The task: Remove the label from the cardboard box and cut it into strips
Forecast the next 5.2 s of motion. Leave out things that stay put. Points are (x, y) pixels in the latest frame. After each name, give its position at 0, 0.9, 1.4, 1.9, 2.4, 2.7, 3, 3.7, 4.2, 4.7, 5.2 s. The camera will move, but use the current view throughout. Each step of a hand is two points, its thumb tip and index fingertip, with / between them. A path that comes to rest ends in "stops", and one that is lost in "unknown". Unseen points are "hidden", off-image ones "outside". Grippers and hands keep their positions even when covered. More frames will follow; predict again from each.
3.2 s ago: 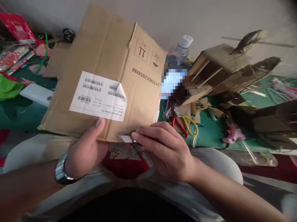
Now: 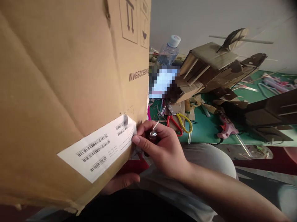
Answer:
brown printed cardboard panel: (79, 99) (136, 144) (130, 134) (131, 135) (133, 140) (133, 140) (133, 140) (133, 136) (135, 134) (133, 155) (133, 158)
white barcode label: (100, 148) (153, 136) (148, 110) (150, 111) (149, 113) (150, 113) (149, 113) (151, 111) (151, 116) (137, 127) (136, 130)
red-handled craft knife: (153, 134) (160, 135) (163, 135) (162, 132) (165, 128) (167, 127) (169, 125) (173, 124) (166, 139) (146, 153) (141, 160)
right hand: (131, 138)/(139, 138) (159, 124)/(149, 129) (145, 130)/(143, 124) (149, 126)/(147, 129) (150, 125)/(151, 128) (150, 125)/(153, 129) (151, 122)/(153, 128) (153, 120)/(155, 125) (156, 134)/(151, 137) (138, 146)/(138, 149) (137, 149)/(136, 152)

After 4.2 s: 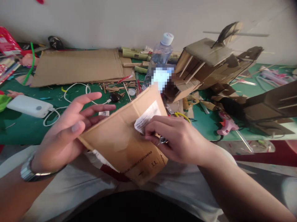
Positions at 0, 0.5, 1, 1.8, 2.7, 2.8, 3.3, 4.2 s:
brown printed cardboard panel: (130, 137) (131, 158) (131, 161) (132, 159) (130, 113) (131, 110) (138, 124) (135, 146)
white barcode label: (146, 118) (134, 129) (133, 132) (130, 128) (104, 97) (101, 95) (107, 118) (111, 158)
red-handled craft knife: (162, 141) (144, 155) (139, 163) (149, 133) (199, 93) (200, 96) (193, 98) (176, 106)
left hand: (92, 117)/(102, 95) (118, 150)/(130, 146) (118, 152)/(124, 153) (119, 138)/(122, 141) (91, 120)/(95, 118) (87, 121)/(91, 116) (111, 135)/(107, 134) (120, 150)/(112, 155)
right hand: (152, 135)/(148, 140) (135, 149)/(136, 151) (134, 152)/(134, 155) (145, 139)/(136, 134) (176, 95)/(182, 83) (180, 94)/(174, 89) (170, 106)/(165, 98) (159, 115)/(155, 111)

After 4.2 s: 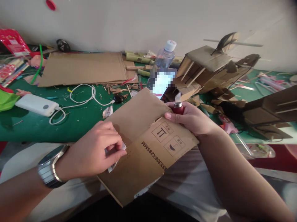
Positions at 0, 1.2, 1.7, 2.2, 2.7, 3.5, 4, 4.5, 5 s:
brown printed cardboard panel: (139, 145) (139, 133) (129, 151) (132, 153) (135, 159) (133, 150) (135, 161) (132, 157) (133, 149)
white barcode label: (116, 155) (114, 127) (113, 135) (112, 149) (115, 152) (113, 150) (117, 159) (114, 155) (113, 155)
red-handled craft knife: (178, 107) (182, 103) (181, 103) (134, 140) (138, 137) (138, 129) (141, 122) (137, 136) (136, 132)
left hand: (124, 148)/(117, 153) (122, 141)/(113, 148) (121, 137)/(110, 148) (123, 133)/(114, 144) (125, 134)/(116, 146) (122, 131)/(113, 144) (125, 137)/(116, 150) (123, 134)/(115, 147) (123, 135)/(115, 147)
right hand: (163, 116)/(158, 112) (165, 108)/(161, 105) (167, 103)/(171, 100) (137, 145)/(129, 136) (136, 142)/(127, 138) (136, 132)/(124, 128) (140, 124)/(132, 122) (134, 141)/(124, 140) (134, 135)/(124, 132)

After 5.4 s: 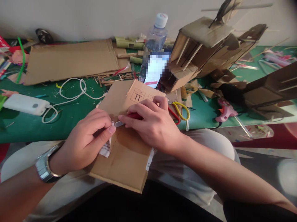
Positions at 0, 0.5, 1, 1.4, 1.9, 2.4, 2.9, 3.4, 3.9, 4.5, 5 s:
brown printed cardboard panel: (128, 136) (126, 145) (128, 138) (129, 134) (130, 149) (127, 150) (128, 143) (127, 140) (128, 135) (129, 119) (127, 113)
white barcode label: (106, 147) (105, 148) (106, 143) (107, 142) (113, 153) (109, 152) (108, 151) (108, 149) (112, 136) (112, 126) (113, 131)
red-handled craft knife: (131, 118) (127, 129) (127, 125) (128, 121) (134, 111) (128, 134) (123, 134) (123, 132) (124, 125) (131, 115) (125, 136)
left hand: (113, 127)/(107, 139) (114, 126)/(108, 140) (113, 125)/(108, 137) (112, 126)/(109, 136) (116, 131)/(112, 143) (115, 129)/(109, 142) (115, 130)/(111, 143) (113, 130)/(110, 141) (116, 124)/(109, 134) (110, 119)/(107, 127) (112, 119)/(112, 123)
right hand: (129, 120)/(119, 117) (126, 132)/(116, 131) (126, 127)/(117, 127) (127, 123)/(118, 122) (133, 112)/(127, 113) (126, 137)/(121, 129) (124, 135)/(118, 130) (123, 133)/(117, 128) (125, 124)/(122, 121) (129, 119)/(128, 114) (121, 130)/(122, 130)

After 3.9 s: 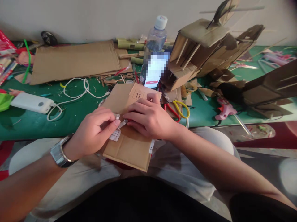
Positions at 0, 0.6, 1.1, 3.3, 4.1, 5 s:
brown printed cardboard panel: (130, 131) (131, 116) (129, 111) (135, 146) (135, 143) (132, 144)
white barcode label: (115, 131) (115, 122) (115, 128) (130, 121) (132, 119) (130, 119)
red-handled craft knife: (126, 121) (133, 113) (127, 133) (143, 154) (144, 146) (151, 132)
left hand: (118, 120)/(112, 130) (113, 116)/(111, 124) (115, 116)/(115, 120) (118, 122)/(130, 120) (128, 144)/(139, 131) (127, 141)/(135, 131)
right hand: (127, 121)/(124, 118) (131, 116)/(130, 112) (124, 127)/(124, 128) (130, 140)/(130, 140) (130, 136)/(134, 138) (131, 142)/(129, 129)

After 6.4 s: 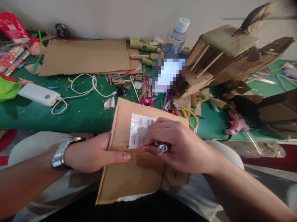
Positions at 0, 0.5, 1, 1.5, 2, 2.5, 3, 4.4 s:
brown printed cardboard panel: (139, 154) (140, 155) (141, 154) (142, 154) (142, 155) (143, 160) (143, 157) (144, 148)
red-handled craft knife: (163, 148) (167, 143) (169, 140) (170, 137) (170, 136) (160, 143) (162, 132) hidden
left hand: (135, 157)/(148, 144) (134, 159)/(148, 142) (134, 160)/(148, 144) (135, 159)/(148, 146) (135, 158)/(148, 144) (141, 160)/(151, 151) (141, 156)/(153, 150) (134, 146)/(142, 130)
right hand: (151, 145)/(147, 153) (152, 143)/(148, 148) (151, 142)/(148, 146) (148, 140)/(152, 143) (147, 143)/(150, 143) (138, 153)/(140, 150) (140, 141)/(146, 142) unknown

